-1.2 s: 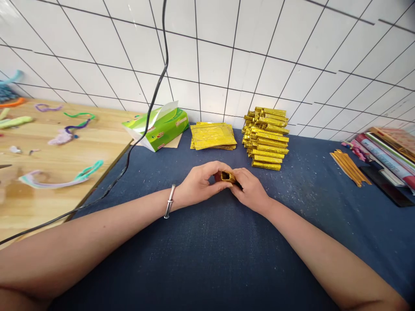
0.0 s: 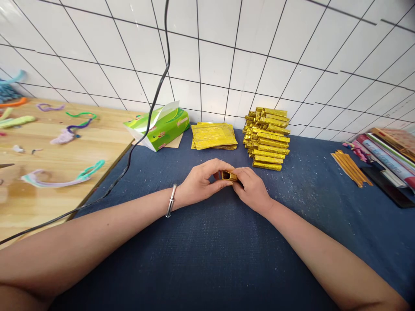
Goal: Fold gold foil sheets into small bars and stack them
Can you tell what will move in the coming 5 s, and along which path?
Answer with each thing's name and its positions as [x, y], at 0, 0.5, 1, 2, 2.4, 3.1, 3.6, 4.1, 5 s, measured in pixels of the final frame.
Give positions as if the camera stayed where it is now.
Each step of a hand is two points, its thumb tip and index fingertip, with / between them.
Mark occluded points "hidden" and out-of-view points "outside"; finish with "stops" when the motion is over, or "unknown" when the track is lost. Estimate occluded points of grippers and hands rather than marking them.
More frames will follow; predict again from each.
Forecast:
folded gold foil bar: [229, 176] [229, 175] [229, 173] [228, 163] [228, 165] [228, 162] [224, 160] [230, 170] [231, 170]
left hand: [229, 182]/[233, 173] [229, 182]/[232, 174] [227, 178]/[229, 169] [218, 165]/[220, 154] [214, 165]/[220, 156] [218, 161]/[218, 157] [215, 164]/[217, 154] [220, 172]/[225, 166] [225, 174]/[228, 167]
right hand: [234, 181]/[229, 175] [235, 179]/[229, 174] [237, 176]/[231, 171] [240, 172]/[237, 164] [242, 174]/[237, 165] [242, 170]/[244, 158] [244, 171]/[244, 159] [240, 175]/[241, 161] [239, 179]/[236, 168]

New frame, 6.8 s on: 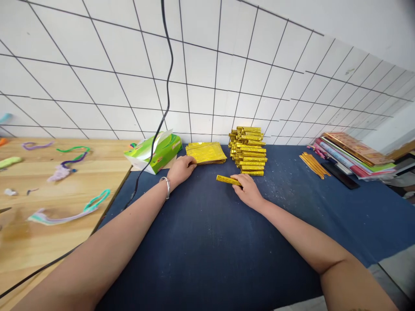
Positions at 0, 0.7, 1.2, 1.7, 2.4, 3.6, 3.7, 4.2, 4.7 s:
folded gold foil bar: [229, 181] [226, 183] [243, 167] [258, 128] hidden hidden hidden hidden hidden
gold foil sheet with tan backing: [206, 153] [206, 153] [206, 153] [204, 152] [202, 149] [211, 182] [210, 179] [217, 182] [220, 178]
left hand: [195, 165]/[196, 164] [196, 164]/[199, 164] [195, 163]/[198, 164] [193, 162]/[197, 163] [189, 156]/[192, 154] [198, 175]/[197, 168] [198, 177]/[197, 174] [202, 182]/[205, 183] [206, 169]/[212, 174]
right hand: [235, 185]/[231, 178] [236, 185]/[228, 180] [251, 172]/[245, 165] [263, 133]/[259, 126] [245, 171]/[236, 165] [233, 189]/[225, 187] [231, 188]/[227, 188] [233, 184]/[232, 183] [236, 182]/[237, 184]

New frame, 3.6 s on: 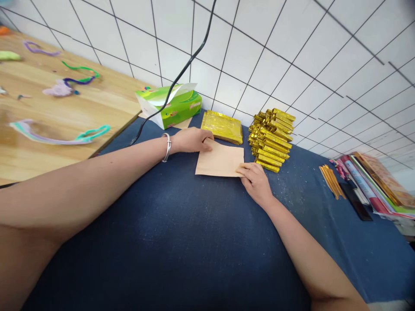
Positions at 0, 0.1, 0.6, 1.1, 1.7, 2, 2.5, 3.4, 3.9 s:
gold foil sheet with tan backing: [220, 161] [221, 158] [229, 163] [233, 160] [236, 161] [238, 159] [237, 161] [236, 161] [231, 167]
left hand: [211, 148]/[211, 141] [210, 151]/[209, 147] [215, 156]/[216, 159] [225, 143]/[228, 152] [229, 147]/[226, 151] [228, 147]/[227, 150] [228, 146]/[223, 152] [225, 145]/[226, 147] [221, 156]/[221, 151]
right hand: [244, 177]/[236, 171] [242, 175]/[237, 174] [246, 171]/[245, 170] [251, 170]/[250, 173] [253, 170]/[254, 164] [260, 167]/[257, 162] [263, 168]/[258, 172] [264, 168]/[257, 171] [252, 169]/[250, 172]

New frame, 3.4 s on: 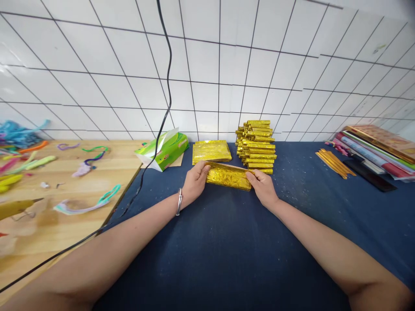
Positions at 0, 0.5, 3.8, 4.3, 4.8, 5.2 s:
gold foil sheet with tan backing: [228, 176] [227, 183] [199, 192] [199, 191] [212, 189] [203, 194]
left hand: [209, 167]/[212, 168] [212, 176]/[212, 172] [208, 177]/[210, 168] [207, 181]/[210, 172] unknown
right hand: [249, 174]/[247, 179] [242, 178]/[243, 182] [204, 174]/[201, 171] [207, 173]/[204, 172] [201, 179]/[199, 178] [204, 188]/[201, 179]

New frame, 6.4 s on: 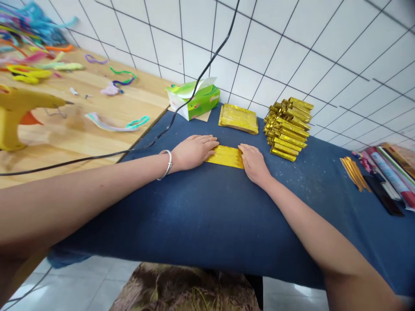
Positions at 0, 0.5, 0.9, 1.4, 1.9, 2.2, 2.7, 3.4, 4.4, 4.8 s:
gold foil sheet with tan backing: [226, 156] [225, 155] [230, 148] [226, 157] [226, 158] [226, 157] [225, 157] [226, 158] [233, 157] [232, 160]
left hand: [215, 151]/[220, 144] [212, 149]/[216, 146] [208, 150]/[215, 155] [208, 163]/[209, 167] [208, 161]/[205, 159] [221, 172]/[226, 166] [224, 198]/[234, 172] unknown
right hand: [244, 156]/[237, 147] [244, 157]/[238, 149] [250, 162]/[245, 160] [242, 171]/[239, 174] [239, 167]/[237, 163] [240, 166]/[237, 162] [241, 166]/[237, 162] [241, 165]/[237, 162] [229, 186]/[227, 184] [252, 160]/[246, 150]

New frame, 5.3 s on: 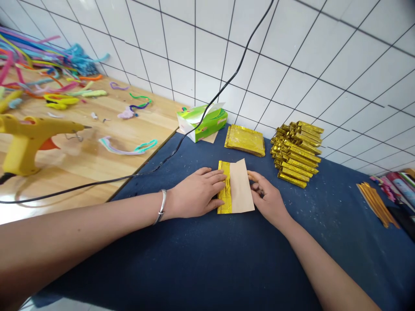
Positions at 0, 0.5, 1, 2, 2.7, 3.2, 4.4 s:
gold foil sheet with tan backing: [235, 187] [230, 187] [227, 188] [227, 191] [226, 192] [225, 192] [223, 198]
left hand: [224, 202]/[227, 188] [225, 209]/[233, 187] [224, 208]/[228, 191] [222, 212]/[232, 193] [221, 213]/[229, 195] [219, 212]/[229, 194] [213, 216]/[225, 192]
right hand: [254, 192]/[249, 173] [244, 199]/[238, 178] [240, 206]/[225, 192] [242, 209]/[235, 209] [239, 209]/[226, 193] [241, 208]/[230, 201] [227, 215]/[227, 189]

